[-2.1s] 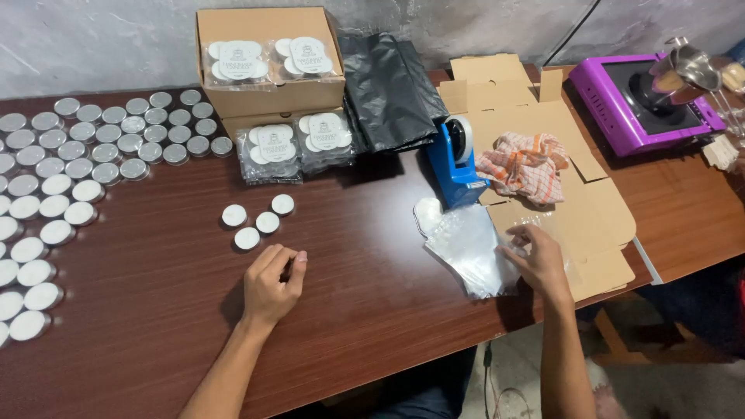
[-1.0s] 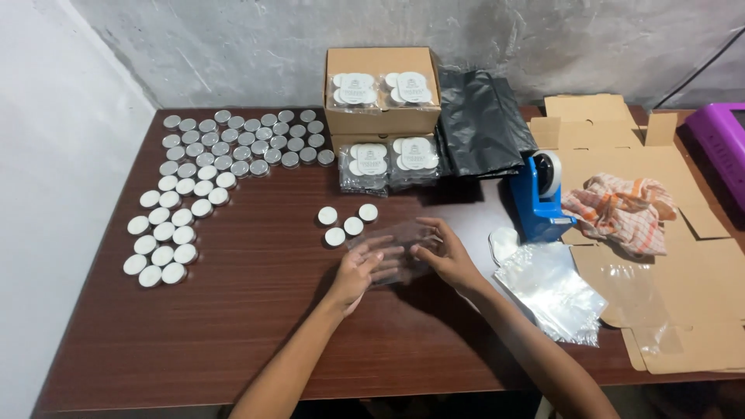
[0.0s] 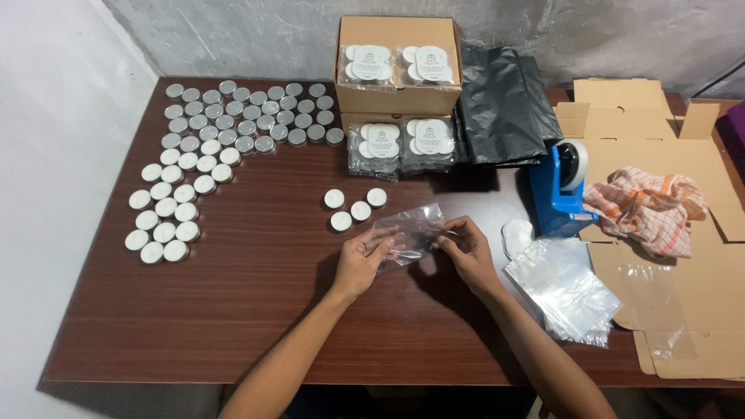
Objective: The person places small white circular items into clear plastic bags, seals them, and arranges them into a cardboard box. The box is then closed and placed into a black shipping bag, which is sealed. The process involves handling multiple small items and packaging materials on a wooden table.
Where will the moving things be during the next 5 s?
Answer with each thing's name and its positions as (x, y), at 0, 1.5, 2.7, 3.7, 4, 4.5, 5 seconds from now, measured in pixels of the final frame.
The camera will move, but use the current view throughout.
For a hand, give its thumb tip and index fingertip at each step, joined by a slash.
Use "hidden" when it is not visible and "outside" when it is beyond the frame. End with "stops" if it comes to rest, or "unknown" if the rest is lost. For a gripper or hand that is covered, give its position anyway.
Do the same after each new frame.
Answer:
clear plastic bag: (406, 235) (409, 258) (328, 193) (400, 228) (400, 228) (383, 215) (398, 229)
white tealight candle: (341, 220) (341, 220) (341, 220) (341, 220) (341, 220) (434, 236) (460, 224)
white tealight candle: (376, 197) (376, 197) (422, 206) (479, 214) stops
white tealight candle: (334, 198) (334, 198) (379, 206) (440, 202) stops
left hand: (395, 240)/(396, 227) (397, 252)/(405, 233) (307, 207)/(310, 188) (382, 230)/(390, 210) (389, 232)/(394, 219) (369, 220)/(368, 210) (385, 232)/(386, 223)
right hand: (437, 236)/(441, 228) (441, 244)/(430, 244) (378, 235)/(369, 218) (439, 236)/(441, 217) (438, 234)/(441, 226) (439, 239)/(450, 226) (452, 234)/(462, 214)

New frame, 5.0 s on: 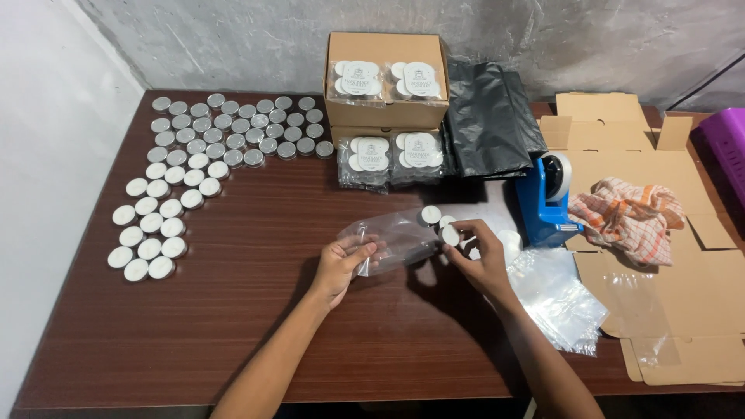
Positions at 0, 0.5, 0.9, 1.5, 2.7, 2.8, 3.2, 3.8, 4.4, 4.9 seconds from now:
clear plastic bag: (389, 242) (403, 264) (407, 270) (410, 260) (399, 244) (397, 244) (415, 266) (415, 269) (390, 236) (394, 245)
white tealight candle: (451, 236) (433, 268) (415, 282) (396, 276) (381, 264) (381, 264) (396, 282) (397, 286) (381, 265) (385, 271)
white tealight candle: (447, 221) (447, 221) (447, 221) (447, 221) (460, 225) (457, 235) (432, 261) (414, 269) (370, 244) (375, 251)
left hand: (376, 245)/(377, 236) (391, 261)/(395, 249) (397, 266)/(408, 251) (387, 256)/(404, 245) (374, 242)/(387, 229) (374, 241)/(387, 229) (399, 273)/(406, 253) (402, 282)/(411, 262) (378, 250)/(389, 235) (382, 257)/(396, 235)
right hand: (443, 246)/(452, 226) (435, 282)/(424, 254) (433, 275)/(421, 247) (453, 260)/(448, 253) (456, 237)/(465, 221) (454, 249)/(458, 228) (439, 275)/(430, 246) (431, 271)/(424, 279) (463, 231)/(470, 214) (463, 238)/(473, 210)

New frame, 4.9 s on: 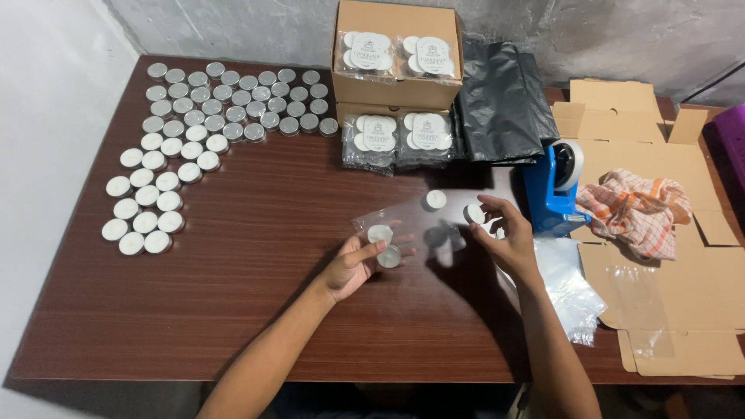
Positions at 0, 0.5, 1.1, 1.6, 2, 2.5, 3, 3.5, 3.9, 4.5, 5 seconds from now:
clear plastic bag: (399, 230) (412, 247) (423, 264) (415, 246) (402, 226) (403, 227) (408, 239) (410, 246) (419, 258) (403, 233) (411, 238)
white tealight candle: (389, 256) (397, 266) (402, 279) (395, 267) (385, 254) (383, 253) (387, 259) (390, 265) (396, 276) (390, 262) (426, 262)
white tealight candle: (380, 235) (390, 245) (402, 254) (385, 247) (372, 235) (374, 232) (381, 238) (385, 243) (393, 253) (377, 245) (404, 264)
white tealight candle: (476, 213) (464, 235) (439, 268) (418, 260) (405, 246) (402, 247) (409, 255) (411, 261) (417, 272) (406, 250) (428, 245)
white tealight candle: (435, 199) (435, 199) (435, 199) (435, 199) (435, 199) (461, 214) (458, 217) (447, 226) (424, 246) (394, 230) (404, 247)
left hand: (387, 242)/(402, 220) (396, 254)/(411, 231) (403, 267)/(415, 246) (392, 254)/(400, 233) (384, 239)/(391, 225) (379, 233)/(396, 217) (386, 241)/(404, 222) (391, 248)/(406, 229) (401, 259)/(411, 241) (386, 237)/(394, 224) (392, 241)/(395, 231)
right hand: (469, 226)/(481, 197) (458, 252)/(459, 221) (449, 278)/(434, 249) (481, 226)/(471, 209) (432, 216)/(449, 194) (457, 230)/(459, 205) (455, 234)/(457, 206) (451, 245)/(453, 217) (433, 259)/(423, 228) (482, 236)/(450, 194) (432, 228)/(427, 225)

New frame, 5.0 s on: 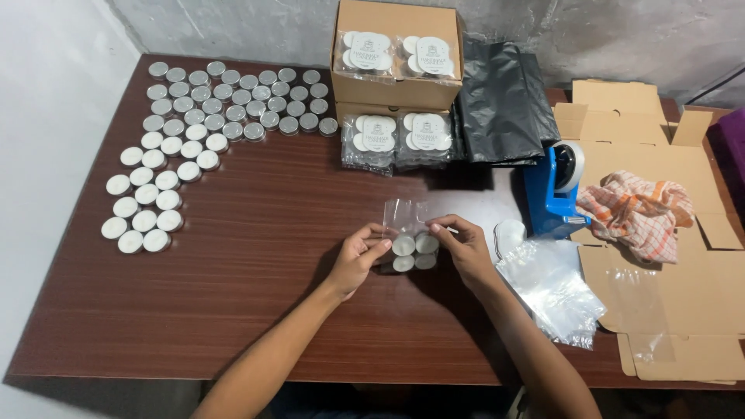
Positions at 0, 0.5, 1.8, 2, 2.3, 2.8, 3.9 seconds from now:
white printed label card: (510, 235) (510, 235) (510, 235) (511, 234) (516, 234) (486, 185) (419, 225)
left hand: (391, 240)/(394, 229) (395, 234)/(408, 232) (384, 222)/(399, 215) (385, 222)/(400, 215) (387, 225)/(402, 211) (392, 237)/(404, 216) (392, 231)/(405, 234)
right hand: (432, 226)/(426, 224) (431, 222)/(425, 221) (508, 249)/(516, 214) (512, 246)/(517, 217) (522, 232)/(525, 215) (494, 180)/(500, 169) (427, 211)/(417, 197)

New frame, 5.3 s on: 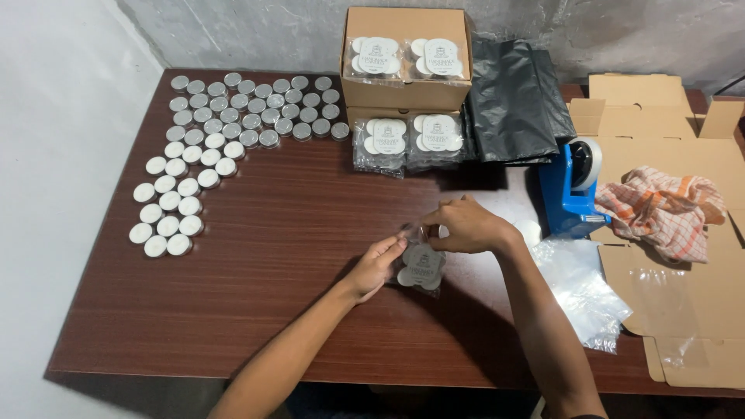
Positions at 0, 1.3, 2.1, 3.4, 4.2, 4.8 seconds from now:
clear plastic bag: (419, 261) (413, 234) (427, 233) (431, 243) stops
white tealight candle: (430, 282) (427, 263) hidden hidden hidden hidden
white tealight candle: (406, 277) (401, 262) hidden hidden hidden hidden
white printed label card: (421, 263) (416, 250) (427, 229) hidden hidden hidden
left hand: (409, 243)/(422, 233) (391, 227)/(406, 209) (409, 232)/(411, 221) (431, 268)/(418, 225) (420, 252)/(421, 242) (412, 257)/(415, 248)
right hand: (431, 243)/(429, 244) (451, 214)/(450, 190) (453, 227)/(451, 224) (444, 251)/(444, 239) (511, 222)/(519, 201) (594, 206)/(591, 209)

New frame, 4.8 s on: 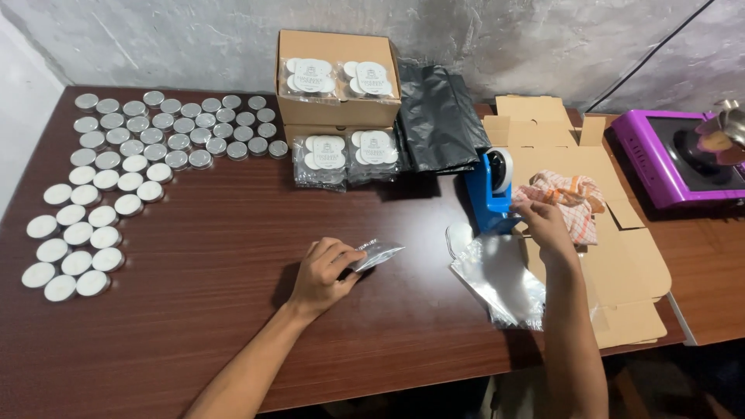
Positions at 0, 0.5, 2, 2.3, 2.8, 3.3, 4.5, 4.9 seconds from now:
clear plastic bag: (375, 255) (376, 257) (380, 286) (388, 282) (378, 262) (315, 187) (326, 149) (330, 151)
white printed label card: hidden hidden hidden hidden (384, 259) (321, 185) (332, 145) (335, 148)
left hand: (359, 268)/(361, 258) (359, 269)/(360, 260) (385, 303)/(378, 300) (388, 303)/(388, 291) (375, 266)/(364, 263) (309, 185)/(301, 181) (339, 160)/(330, 149) (342, 189)/(334, 169)
right hand: (511, 206)/(509, 209) (517, 223)/(515, 225) (386, 280)/(390, 259) (396, 283)/(385, 271) (383, 266)/(383, 259) (388, 253)/(392, 236) (382, 262)/(382, 250) (382, 264)/(384, 254)

